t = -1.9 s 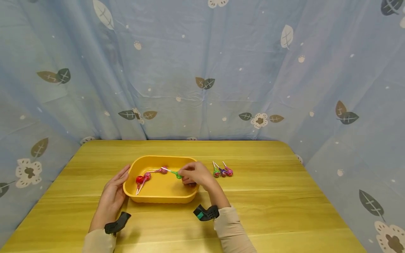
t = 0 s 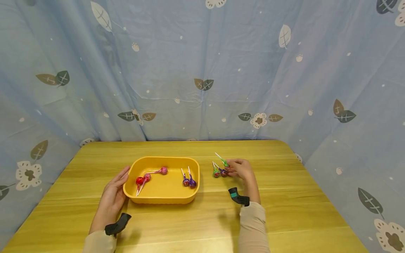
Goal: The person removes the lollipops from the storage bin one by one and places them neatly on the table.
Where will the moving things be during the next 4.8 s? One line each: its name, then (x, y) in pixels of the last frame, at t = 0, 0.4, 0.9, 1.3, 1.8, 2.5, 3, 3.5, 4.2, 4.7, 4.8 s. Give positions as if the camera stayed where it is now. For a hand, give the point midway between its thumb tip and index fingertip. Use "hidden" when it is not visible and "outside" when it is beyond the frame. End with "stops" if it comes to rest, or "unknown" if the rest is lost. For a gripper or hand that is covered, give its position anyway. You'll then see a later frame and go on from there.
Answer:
green lollipop: (225, 163) (231, 165) (235, 169) stops
right hand: (226, 161) (232, 164) (236, 168) (235, 169) (234, 170) (235, 169) (233, 163) (215, 160) (178, 159) (160, 163) (158, 165)

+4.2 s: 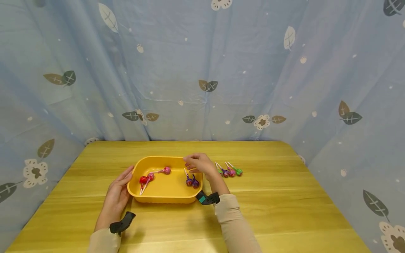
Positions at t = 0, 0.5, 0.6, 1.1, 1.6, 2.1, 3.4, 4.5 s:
pink lollipop: (150, 177) (150, 177) (150, 177) (150, 177) (150, 178) (149, 179) (167, 171) (200, 165)
right hand: (182, 159) (164, 163) (161, 165) (149, 170) (147, 172) (146, 178) (167, 167) (199, 161)

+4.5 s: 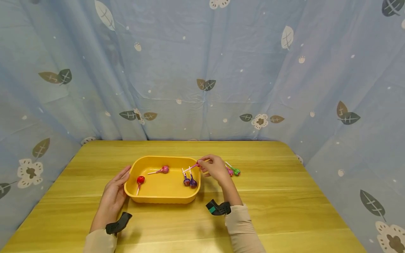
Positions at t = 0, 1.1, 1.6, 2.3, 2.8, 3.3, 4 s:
pink lollipop: (198, 164) (239, 161) (242, 165) (241, 170) (241, 170) (241, 170) hidden
right hand: (197, 161) (240, 159) (243, 165) (241, 169) (241, 170) (241, 169) (235, 164)

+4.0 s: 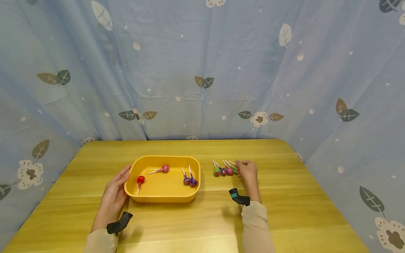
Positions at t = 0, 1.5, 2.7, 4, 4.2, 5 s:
red lollipop: (140, 180) (140, 180) (140, 180) (140, 182) (141, 183) (159, 171)
right hand: (235, 163) (170, 158) (142, 169) (137, 180) (138, 180) (155, 168)

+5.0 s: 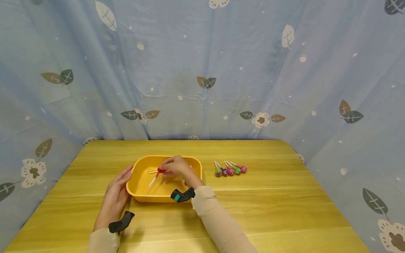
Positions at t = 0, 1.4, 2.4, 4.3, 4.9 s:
red lollipop: (161, 171) (194, 161) (225, 157) hidden hidden
right hand: (157, 168) (194, 157) (226, 155) unknown

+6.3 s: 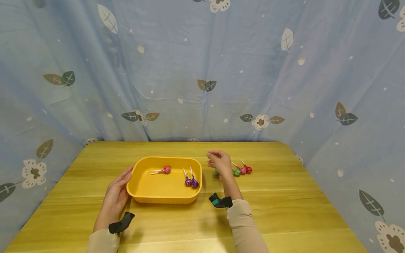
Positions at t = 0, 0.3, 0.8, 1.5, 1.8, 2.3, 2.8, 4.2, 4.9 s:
pink lollipop: (166, 170) (166, 170) (166, 170) (164, 171) (162, 172) (160, 174) (161, 174) (183, 167) (204, 164)
right hand: (206, 153) (191, 155) (175, 160) (162, 169) (158, 171) (157, 176) (157, 176) (181, 167) (203, 165)

